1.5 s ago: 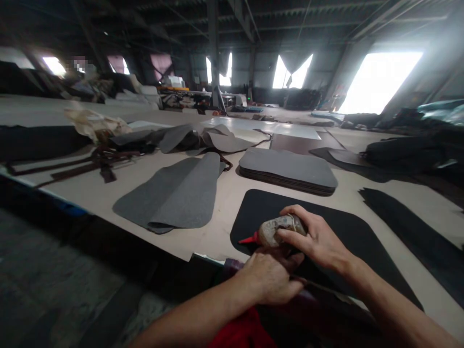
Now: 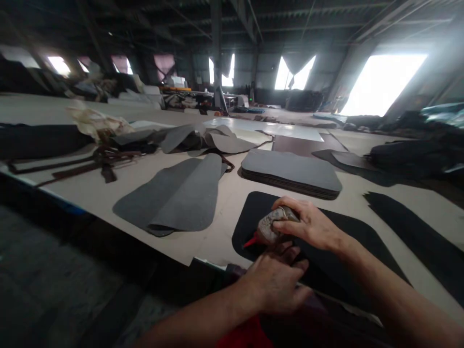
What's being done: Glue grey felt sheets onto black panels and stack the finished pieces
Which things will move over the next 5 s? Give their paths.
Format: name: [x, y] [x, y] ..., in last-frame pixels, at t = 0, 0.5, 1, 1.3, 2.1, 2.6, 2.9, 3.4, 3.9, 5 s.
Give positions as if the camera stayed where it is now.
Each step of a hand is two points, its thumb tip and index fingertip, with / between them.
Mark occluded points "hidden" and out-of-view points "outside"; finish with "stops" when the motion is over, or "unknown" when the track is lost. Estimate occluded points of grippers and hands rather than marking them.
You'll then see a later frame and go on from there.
glue bottle with red nozzle: [273, 226] [270, 197] [275, 186] [304, 190] [424, 230] outside outside [360, 274] [293, 244] [287, 227]
left hand: [314, 290]/[310, 264] [315, 293]/[309, 262] [314, 293]/[310, 263] [312, 292]/[309, 263] [300, 281]/[306, 261] [301, 279]/[306, 259] [302, 280]/[305, 260] [259, 235]/[264, 227] [229, 237]/[238, 232] [227, 237]/[238, 229]
right hand: [274, 223]/[274, 215] [272, 196]/[273, 190] [278, 182]/[281, 178] [307, 185]/[311, 182] [429, 225]/[435, 223] outside outside [372, 277]/[369, 265] [301, 245]/[300, 232] [293, 223]/[293, 216]

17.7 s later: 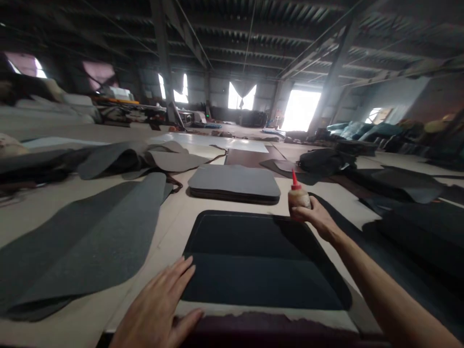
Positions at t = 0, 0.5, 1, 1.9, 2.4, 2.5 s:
glue bottle with red nozzle: [287, 218] [264, 254] [222, 266] [214, 262] [268, 258] [280, 260]
left hand: [198, 308]/[197, 268] [185, 290]/[176, 250] [188, 295]/[179, 251] [190, 294]/[187, 261] stops

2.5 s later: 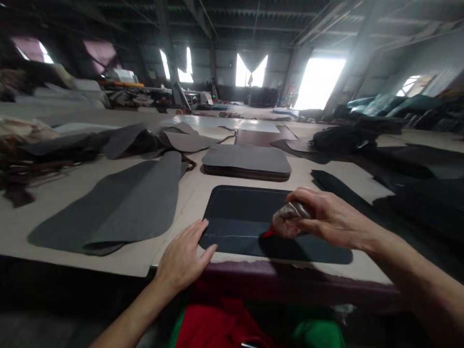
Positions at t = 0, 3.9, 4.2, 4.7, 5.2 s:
glue bottle with red nozzle: [288, 220] [308, 173] stops
grey felt sheet: [134, 203] [145, 180] [188, 195] [266, 218] [251, 219]
right hand: [295, 219]/[290, 210] [243, 182]/[262, 165] [311, 172]/[304, 172] [340, 190]/[339, 197] [316, 198]/[317, 202]

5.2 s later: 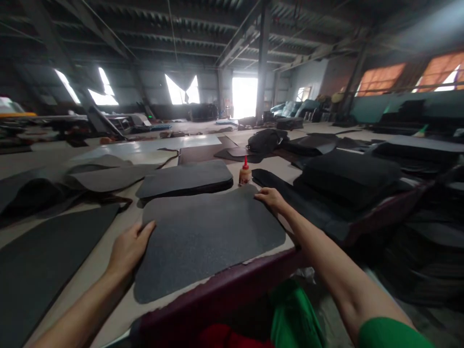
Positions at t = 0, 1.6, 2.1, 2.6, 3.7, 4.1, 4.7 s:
grey felt sheet: [207, 237] [221, 229] [221, 231] [224, 232] [217, 235] stops
left hand: [155, 224]/[147, 236] [162, 227]/[156, 239] [162, 229]/[158, 238] [164, 232]/[158, 234] [218, 224]/[214, 212] [196, 236]/[192, 220] [231, 216]/[227, 205]

